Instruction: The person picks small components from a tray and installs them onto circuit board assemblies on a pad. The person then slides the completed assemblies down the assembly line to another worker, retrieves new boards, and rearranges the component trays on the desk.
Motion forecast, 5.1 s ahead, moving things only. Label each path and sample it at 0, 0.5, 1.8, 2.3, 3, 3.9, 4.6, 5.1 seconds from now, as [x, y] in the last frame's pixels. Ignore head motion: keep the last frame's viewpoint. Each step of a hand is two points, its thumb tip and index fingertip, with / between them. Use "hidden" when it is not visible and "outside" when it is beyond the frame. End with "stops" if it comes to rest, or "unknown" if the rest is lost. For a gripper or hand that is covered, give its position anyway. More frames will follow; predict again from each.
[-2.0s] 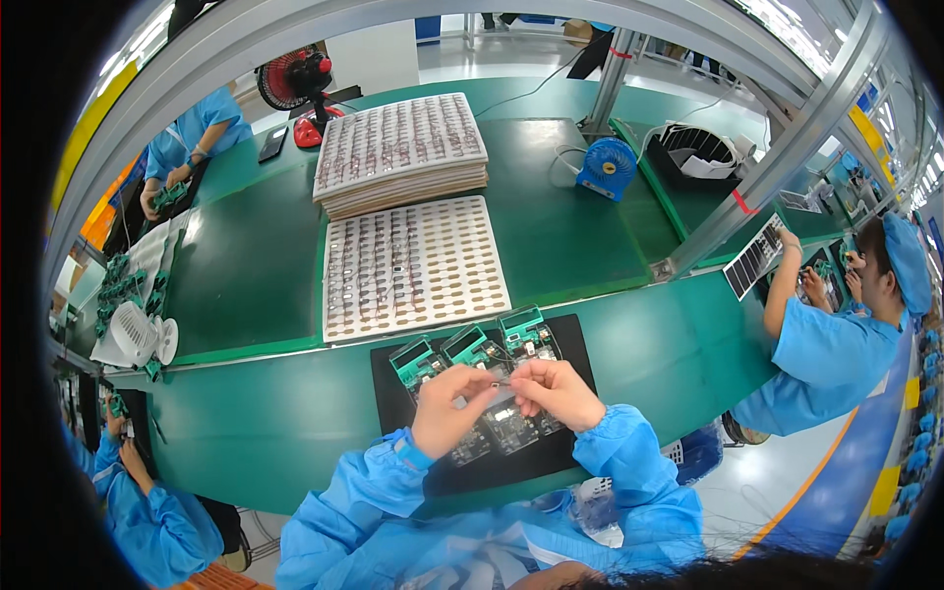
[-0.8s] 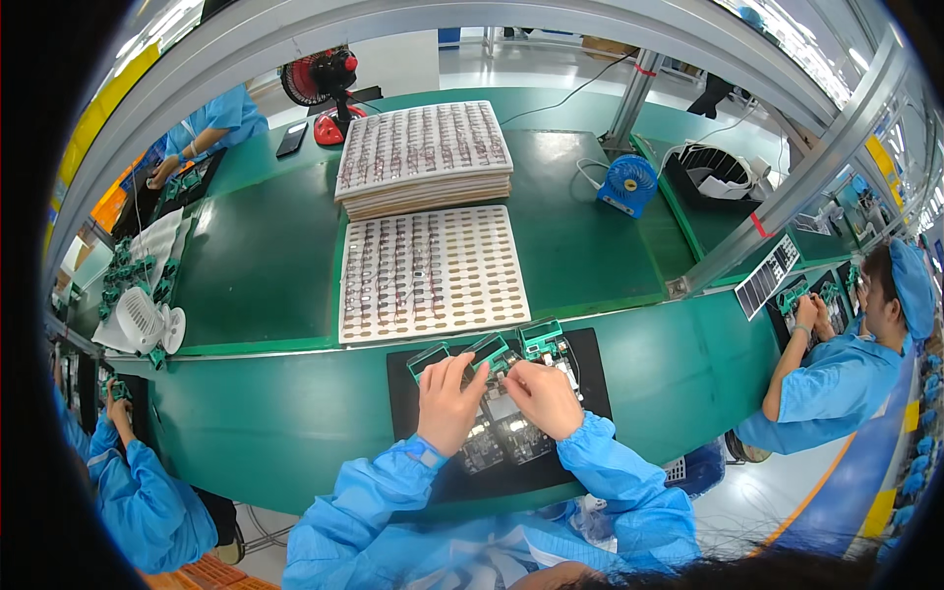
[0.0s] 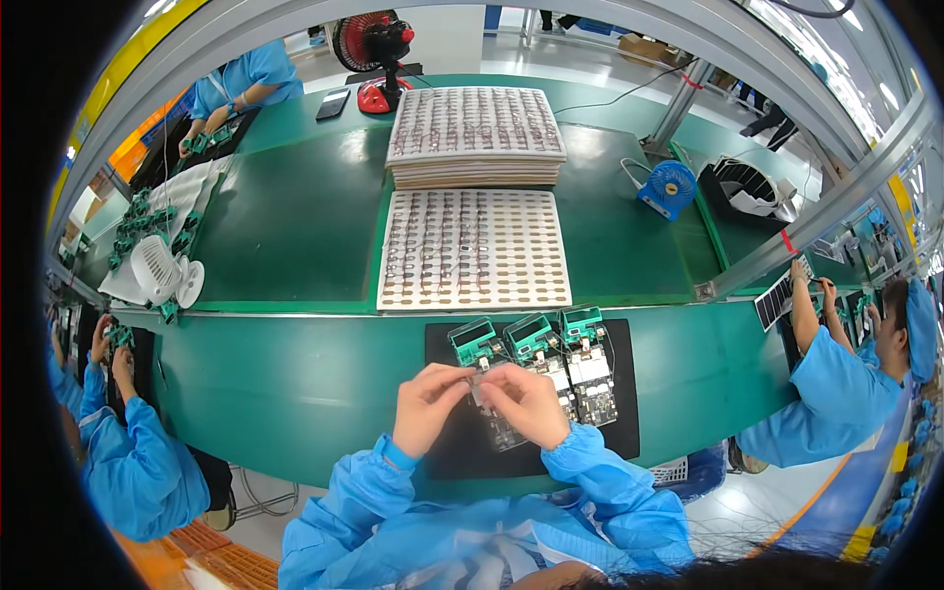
black pad with three circuit boards: [533, 397] [533, 397] [533, 397] [533, 397] [533, 397] [533, 397] [562, 394] [698, 373]
left hand: [466, 391]/[472, 373] [457, 373]/[462, 361] [450, 379]/[466, 354] [450, 366]/[463, 354] [456, 355]/[456, 351] [456, 350]/[455, 345] [451, 389]/[463, 374] [618, 380]/[629, 351]
right hand: [487, 388]/[483, 384] [480, 374]/[477, 376] [569, 334]/[574, 338] [530, 350]/[534, 351] [557, 333]/[561, 337] [476, 358]/[481, 355] [680, 471]/[684, 469] [691, 451]/[694, 450]

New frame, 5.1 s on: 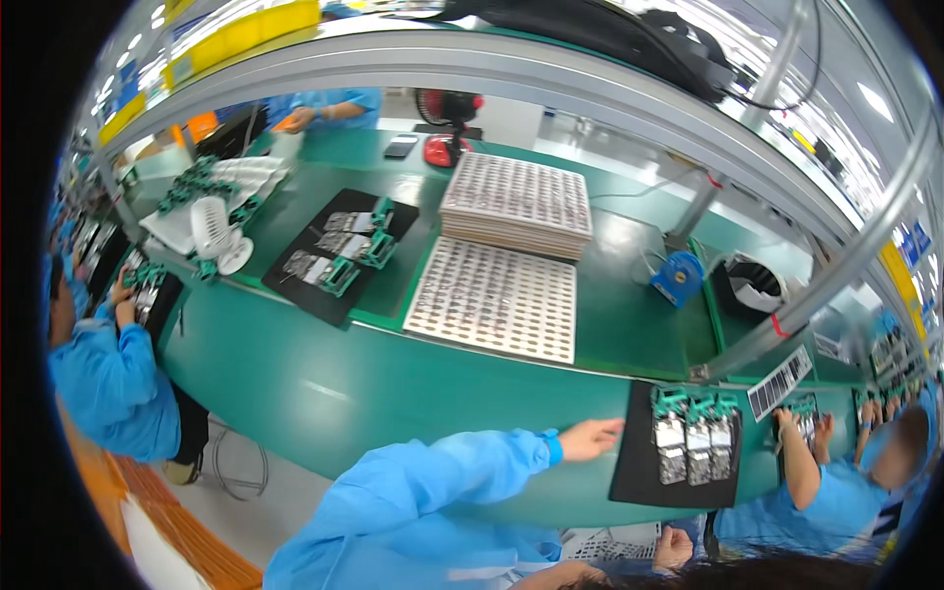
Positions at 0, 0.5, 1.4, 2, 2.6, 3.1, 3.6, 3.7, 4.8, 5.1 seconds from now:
black pad with three circuit boards: [341, 255] [341, 255] [326, 352] [474, 437] [506, 439] stops
small flex cable components: hidden hidden hidden hidden hidden hidden [510, 338] [512, 341] [543, 387] [561, 426]
left hand: [605, 445]/[619, 421] [319, 304]/[322, 296] [320, 444]/[317, 452] [413, 417]/[421, 377] [468, 401]/[472, 369] [481, 415]/[487, 375] [483, 412]/[488, 379] [483, 406]/[487, 375] [526, 382]/[537, 373] [551, 413]/[557, 405]
right hand: [665, 531]/[668, 531] [675, 533]/[686, 530] [374, 411]/[374, 422] [586, 452]/[588, 457] [516, 400]/[524, 382] [513, 345]/[523, 344] [505, 349]/[518, 344] [508, 353]/[519, 346] [554, 403]/[548, 401] [564, 441]/[559, 439]

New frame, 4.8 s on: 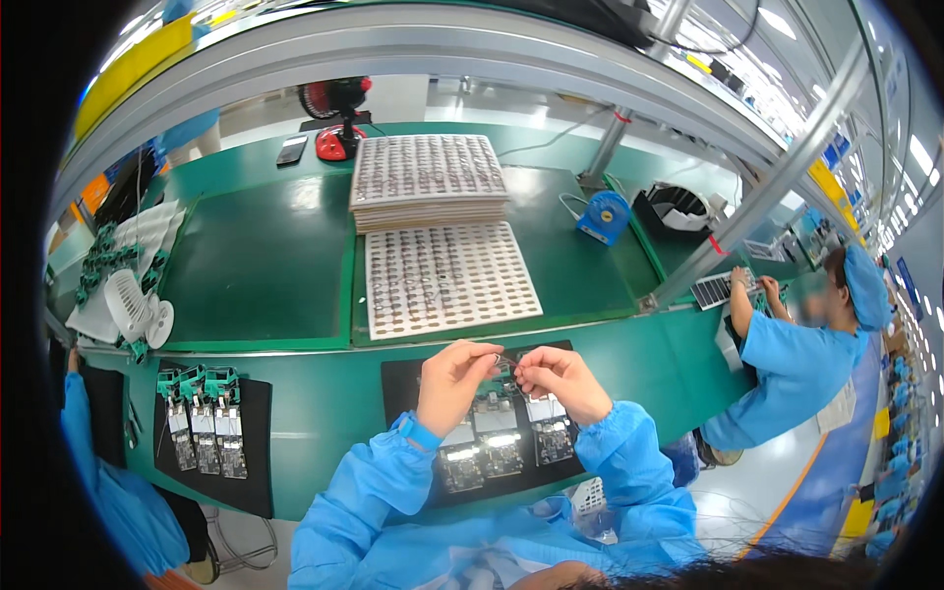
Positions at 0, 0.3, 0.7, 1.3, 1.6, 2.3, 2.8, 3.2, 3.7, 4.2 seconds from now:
small flex cable components: [509, 361] [536, 391] [531, 384] [539, 409] [504, 404] [481, 398] [495, 403] [482, 407] [439, 413] [436, 408]
left hand: [490, 362]/[498, 350] [522, 382]/[525, 372] [522, 380]/[525, 376] [511, 396]/[529, 373] [483, 419]/[495, 401] [470, 392]/[471, 386] [467, 412]/[474, 385] [461, 426]/[470, 398] [422, 411]/[430, 406] [426, 411]/[430, 400]
right hand: [525, 373]/[518, 373] [544, 404]/[538, 403] [541, 397]/[537, 396] [549, 408]/[541, 410] [513, 412]/[506, 411] [489, 411]/[492, 410] [509, 407]/[507, 406] [495, 412]/[489, 412] [454, 416]/[456, 410] [446, 421]/[447, 417]

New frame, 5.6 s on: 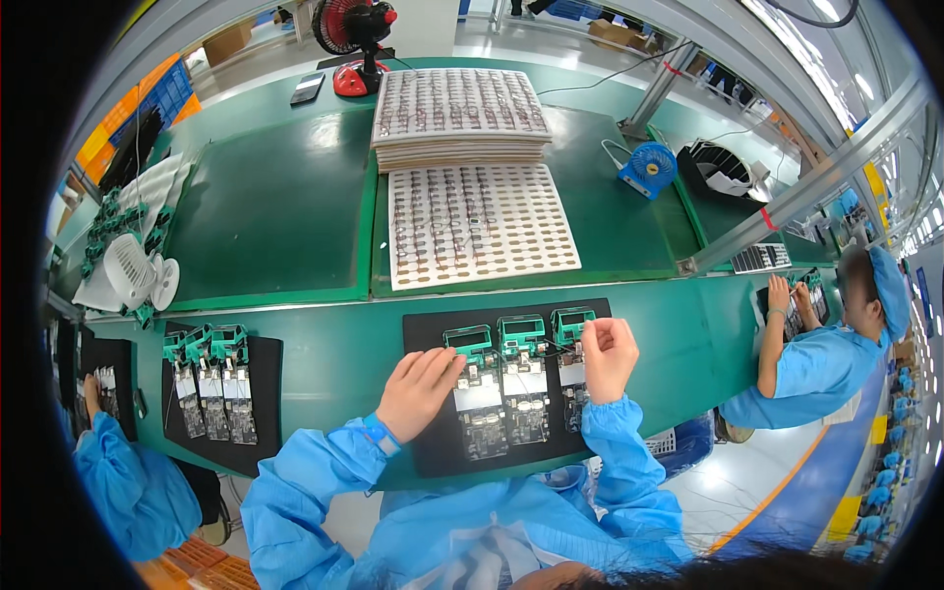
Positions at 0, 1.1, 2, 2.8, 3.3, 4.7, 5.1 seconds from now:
black pad with three circuit boards: [221, 395] [221, 395] [234, 366] [490, 367] [496, 373] stops
small flex cable components: hidden hidden hidden hidden [483, 225] [565, 354] [540, 334]
left hand: [439, 380]/[458, 357] [446, 351]/[447, 345] [161, 374]/[160, 369] [384, 400]/[376, 385] [408, 411]/[395, 396] [497, 348]/[506, 308] [528, 333]/[530, 325]
right hand: [581, 329]/[584, 334] [498, 352]/[504, 350] [653, 463]/[664, 455] [612, 321]/[614, 313] [483, 225]/[503, 224] [569, 356]/[568, 362] [545, 353]/[544, 359]

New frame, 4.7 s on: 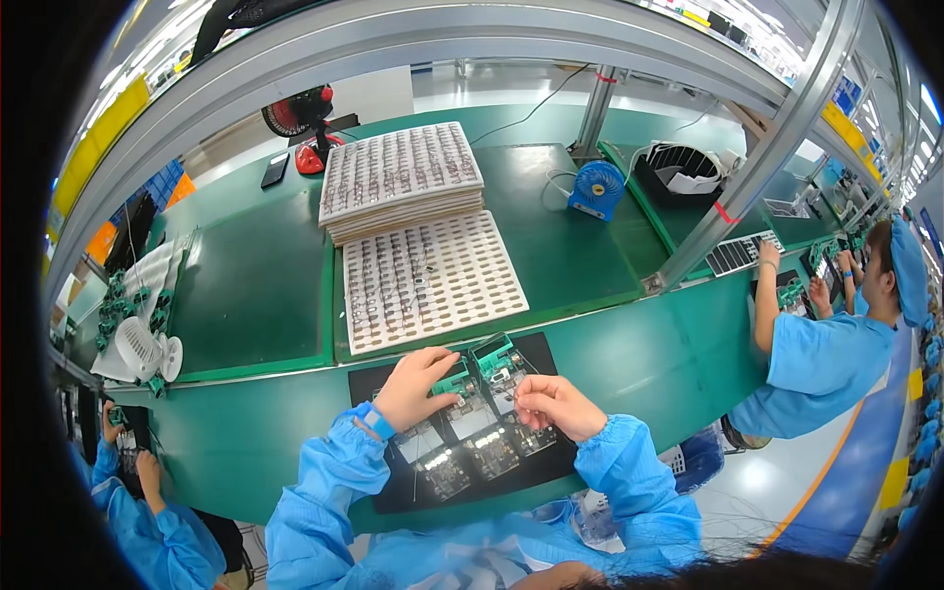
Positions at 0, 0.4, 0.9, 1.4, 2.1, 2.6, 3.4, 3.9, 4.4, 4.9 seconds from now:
small flex cable components: [515, 398] [490, 381] [497, 375] [499, 378] [494, 377] [503, 385] [456, 396] [456, 397] [453, 412] [393, 418]
left hand: [454, 398]/[458, 360] [476, 382]/[478, 374] [488, 376]/[490, 366] [487, 375]/[486, 370] [480, 376]/[478, 370] [476, 392]/[486, 360] [438, 394]/[441, 382] [443, 406]/[446, 392] [445, 434]/[445, 407] [385, 419]/[383, 410]
right hand: [519, 401]/[519, 406] [497, 399]/[498, 405] [504, 388]/[504, 396] [510, 385]/[510, 395] [503, 384]/[502, 394] [510, 384]/[508, 393] [466, 407]/[469, 407] [468, 408]/[477, 407] [460, 419]/[457, 421] [402, 428]/[408, 426]

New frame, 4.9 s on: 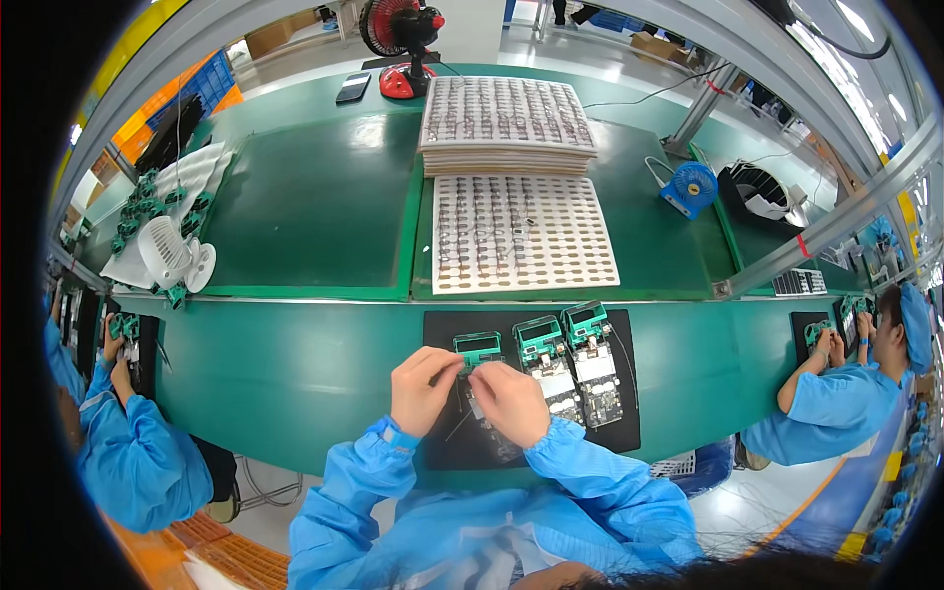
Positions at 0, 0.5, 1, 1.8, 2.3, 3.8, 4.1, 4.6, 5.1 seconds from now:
black pad with three circuit boards: [529, 386] [529, 386] [529, 386] [529, 386] [529, 386] [532, 383] [607, 381] [679, 378] [679, 378]
left hand: [457, 368]/[459, 359] [462, 383]/[469, 366] [442, 381]/[466, 365] [448, 373]/[457, 365] [453, 363]/[455, 360] [412, 381]/[421, 358] [510, 383]/[517, 359] [587, 399]/[598, 385] [519, 391]/[530, 381]
right hand: [474, 380]/[481, 379] [503, 374]/[500, 366] [574, 335]/[580, 336] [527, 355]/[529, 354] [550, 343]/[557, 341] [660, 475]/[676, 470] [703, 454]/[707, 456] [710, 395]/[717, 395] [484, 172]/[479, 163]

